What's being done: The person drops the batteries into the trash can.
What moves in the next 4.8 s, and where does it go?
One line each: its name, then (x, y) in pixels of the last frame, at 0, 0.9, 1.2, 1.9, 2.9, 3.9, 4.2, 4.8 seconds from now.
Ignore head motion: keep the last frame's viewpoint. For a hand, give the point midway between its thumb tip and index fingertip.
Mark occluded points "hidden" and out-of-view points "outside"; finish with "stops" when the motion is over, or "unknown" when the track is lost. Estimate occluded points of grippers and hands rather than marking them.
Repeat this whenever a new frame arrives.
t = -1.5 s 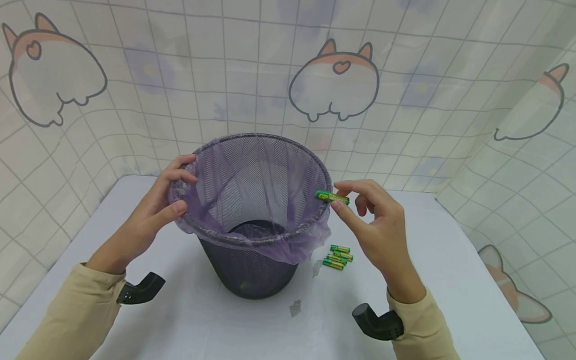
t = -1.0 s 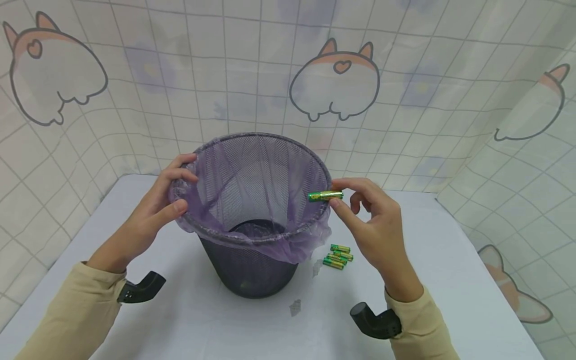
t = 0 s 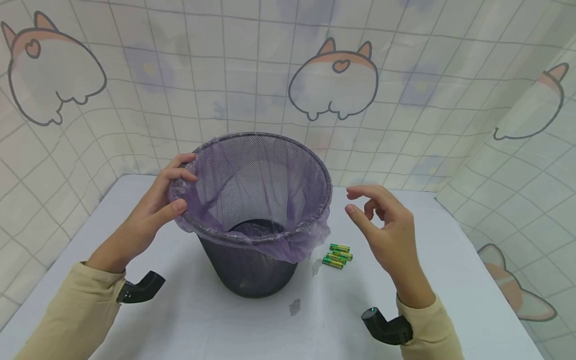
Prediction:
right hand: (345, 200) (351, 205) (351, 207) (349, 212) (350, 217) (347, 230) (344, 238) (340, 245)

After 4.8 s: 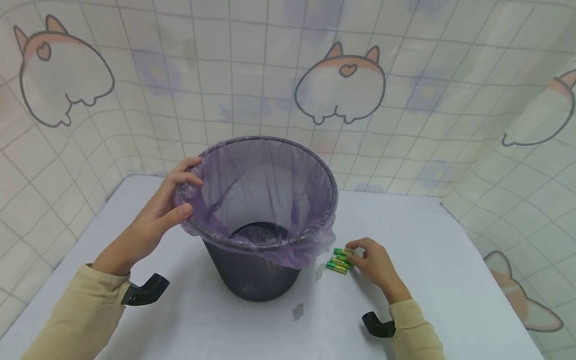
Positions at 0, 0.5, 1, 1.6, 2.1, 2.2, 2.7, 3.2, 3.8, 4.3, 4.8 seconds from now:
green and yellow battery: (343, 252) (345, 253) (347, 252) (357, 233) (364, 218) (365, 217) (372, 205) (372, 201) (367, 198) (363, 197) (361, 197)
right hand: (344, 249) (343, 252) (345, 248) (354, 232) (361, 219) (362, 217) (369, 207) (367, 202) (363, 200) (359, 200) (356, 199)

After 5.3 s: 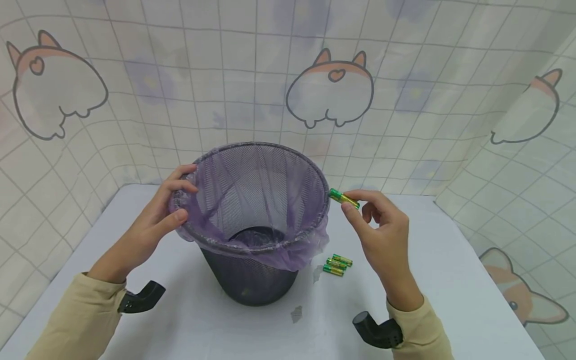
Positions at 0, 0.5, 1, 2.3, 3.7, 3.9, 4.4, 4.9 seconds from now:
green and yellow battery: (344, 198) (338, 200) (334, 201) (322, 200) hidden hidden hidden hidden
right hand: (342, 201) (338, 202) (333, 201) (327, 201) (347, 210) (347, 212) (348, 216) (348, 219)

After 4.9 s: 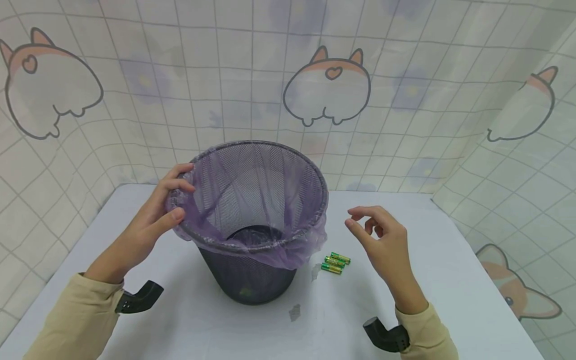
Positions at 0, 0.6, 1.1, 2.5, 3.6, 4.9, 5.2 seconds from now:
right hand: (345, 217) (346, 219) (347, 220) (348, 224) (347, 229) (347, 236) (346, 237)

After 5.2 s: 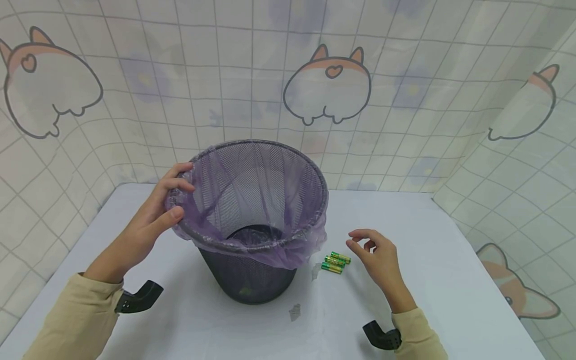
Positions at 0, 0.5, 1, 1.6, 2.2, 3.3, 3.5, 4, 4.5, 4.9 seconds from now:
right hand: (346, 237) (346, 239) (345, 241) (344, 243) (343, 246) stops

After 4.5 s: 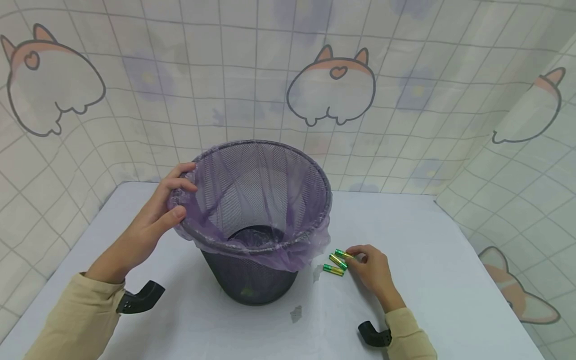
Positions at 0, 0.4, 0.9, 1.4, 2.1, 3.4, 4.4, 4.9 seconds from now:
green and yellow battery: (345, 255) (345, 254) (348, 250) (350, 246) (352, 241) (355, 232) (359, 225) (359, 222)
right hand: (344, 253) (345, 252) (348, 248) (349, 246) (351, 240) (355, 232) (359, 227) (358, 224)

